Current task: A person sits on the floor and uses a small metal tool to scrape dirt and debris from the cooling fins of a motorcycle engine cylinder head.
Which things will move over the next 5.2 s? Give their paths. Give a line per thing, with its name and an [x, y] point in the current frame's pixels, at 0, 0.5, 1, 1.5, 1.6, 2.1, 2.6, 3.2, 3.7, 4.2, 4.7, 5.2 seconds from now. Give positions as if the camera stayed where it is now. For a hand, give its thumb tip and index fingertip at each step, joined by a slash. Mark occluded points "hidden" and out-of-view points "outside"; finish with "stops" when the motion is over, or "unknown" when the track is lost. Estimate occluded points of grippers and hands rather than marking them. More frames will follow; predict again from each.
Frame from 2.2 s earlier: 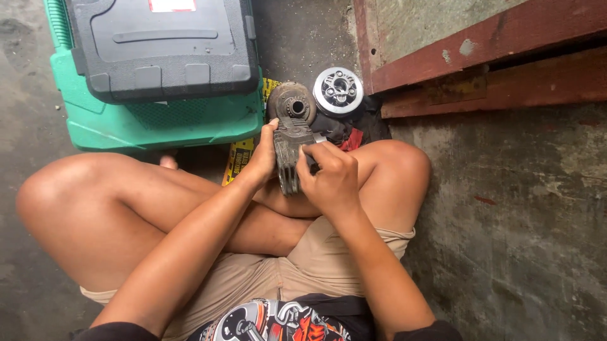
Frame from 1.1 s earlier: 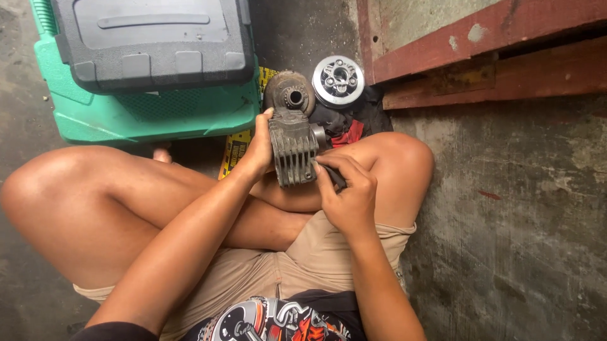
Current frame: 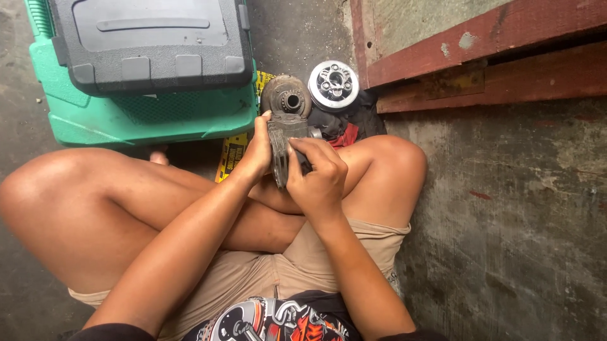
small dark scraping tool: [303, 160] [300, 158] [300, 162] [303, 161] [305, 160] [306, 167] [326, 178] [321, 179] [324, 146] [319, 148] [328, 132] [312, 145]
left hand: [271, 105]/[279, 124] [270, 105]/[279, 122] [270, 106]/[282, 128] [268, 103]/[279, 119] [271, 104]/[279, 117] [271, 107]/[275, 116] [272, 105]/[271, 116] [267, 109]/[269, 118] [272, 107]/[279, 121] [264, 96]/[266, 114] [258, 126]/[274, 121] [264, 119]/[264, 116]
right hand: [291, 146]/[290, 145] [290, 140]/[290, 143] [290, 143]/[288, 147] [290, 146]/[289, 151] [292, 145]/[291, 150] [295, 148]/[291, 155] [310, 164]/[314, 166] [305, 167]/[309, 173] [314, 141]/[310, 137] [303, 150]/[307, 137] [313, 127]/[310, 121] [298, 143]/[295, 138]

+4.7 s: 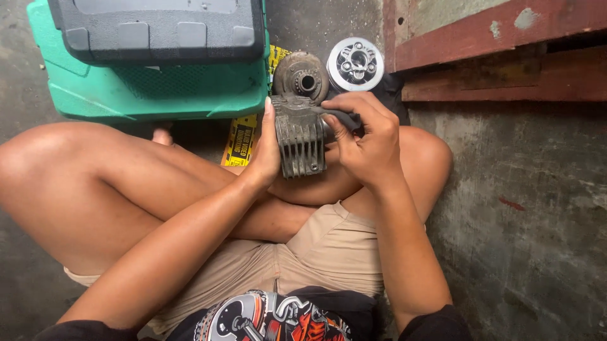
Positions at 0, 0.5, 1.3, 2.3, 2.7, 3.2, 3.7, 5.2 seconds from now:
small dark scraping tool: [342, 118] [324, 132] [296, 117] [333, 147] [303, 162] [299, 161] [294, 138] [322, 153]
left hand: [266, 107]/[285, 103] [273, 100]/[274, 97] [273, 102]/[278, 96] [275, 97]/[274, 103] [277, 102]/[277, 104] [283, 109]/[276, 105] [277, 100]/[276, 102] [276, 102]/[272, 107]
right hand: [327, 111]/[323, 105] [308, 128]/[305, 123] [290, 124]/[297, 117] [317, 138]/[320, 136] [297, 143]/[297, 148] [297, 144]/[294, 151] [285, 126]/[283, 119] [307, 142]/[313, 139]

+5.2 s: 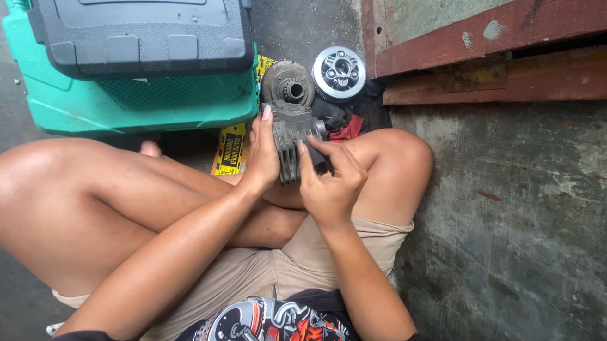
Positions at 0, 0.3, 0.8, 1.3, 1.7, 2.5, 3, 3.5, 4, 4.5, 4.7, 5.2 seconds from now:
finned grey engine cylinder head: [294, 142] [295, 139] [292, 139] [291, 137] [290, 139] [288, 139] [294, 142] [292, 137] [291, 136] [290, 138] [281, 139] [288, 140]
small dark scraping tool: [316, 154] [311, 161] [303, 153] [300, 147] [300, 146] [295, 134] [314, 159] [292, 151] [289, 145] [287, 148] [281, 128] [314, 111]
right hand: [301, 144]/[307, 141] [300, 146]/[303, 146] [288, 144]/[290, 140] [290, 141]/[291, 137] [289, 142]/[291, 140] [286, 127]/[285, 121] [294, 148]/[299, 147] [281, 136]/[281, 135] [278, 138]/[278, 135] [281, 139]/[282, 139] [274, 122]/[278, 122] [293, 100]/[294, 98]

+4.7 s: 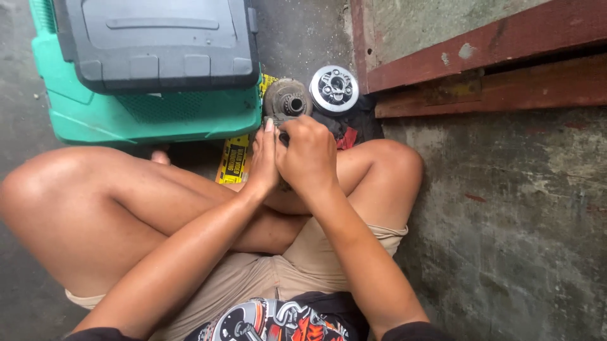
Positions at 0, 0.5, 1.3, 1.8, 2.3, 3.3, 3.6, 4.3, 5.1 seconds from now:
finned grey engine cylinder head: [284, 150] [290, 150] [295, 148] stops
small dark scraping tool: [284, 138] [314, 121] [337, 150] [327, 142] [327, 136] [330, 140] [335, 139] [313, 152] [328, 146]
left hand: [274, 129]/[268, 124] [267, 121]/[264, 122] [266, 125]/[267, 133] [268, 125]/[273, 140] [271, 125]/[274, 126] stops
right hand: [278, 134]/[281, 133] [295, 112]/[295, 111] [326, 144]/[322, 139] [320, 141]/[324, 131] [310, 134]/[314, 125] [316, 136]/[313, 130] [320, 134]/[321, 128] [313, 142]/[306, 146] [312, 146]/[309, 143]

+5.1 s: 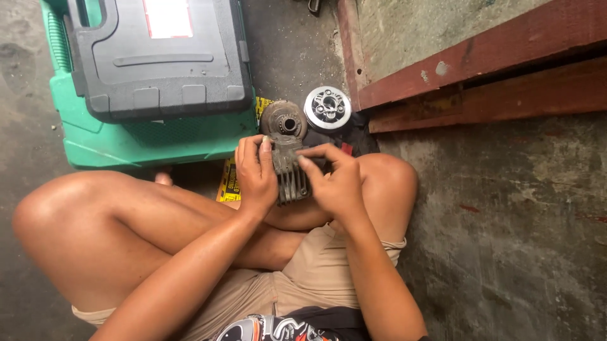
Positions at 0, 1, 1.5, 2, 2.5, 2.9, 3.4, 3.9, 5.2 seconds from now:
small dark scraping tool: [318, 164] [324, 168] [313, 166] [345, 168] [323, 187] [301, 191] [305, 183] [329, 192] [305, 179]
right hand: [302, 164]/[300, 161] [302, 163]/[305, 160] [292, 162]/[299, 157] [332, 157]/[333, 152] [306, 177]/[307, 173] [292, 182]/[290, 178] [293, 171]/[290, 168] [313, 182]/[310, 179] [297, 174]/[296, 168]

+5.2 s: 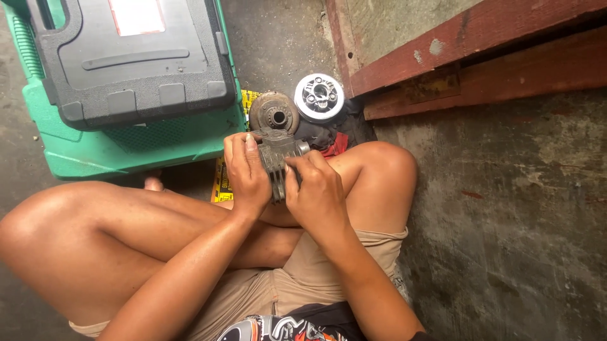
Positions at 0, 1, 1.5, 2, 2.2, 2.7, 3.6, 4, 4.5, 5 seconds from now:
small dark scraping tool: [296, 174] [311, 168] [294, 172] [296, 168] [292, 162] [302, 161] [321, 159] [323, 168] [319, 173] [299, 167]
left hand: [249, 141]/[261, 143] [250, 140]/[262, 144] [249, 140]/[261, 143] [250, 140]/[262, 143] [250, 140]/[262, 142] [249, 140]/[263, 142] [248, 140]/[260, 141] [247, 140]/[262, 141] [264, 145]/[263, 140] [258, 147]/[262, 139]
right hand: [287, 170]/[285, 163] [299, 162]/[294, 158] [285, 163]/[281, 157] [288, 164]/[286, 160] [284, 156]/[282, 152] [287, 158]/[283, 158] [304, 154]/[303, 150] [305, 163]/[304, 157] [302, 161]/[299, 160] [289, 158]/[286, 154]

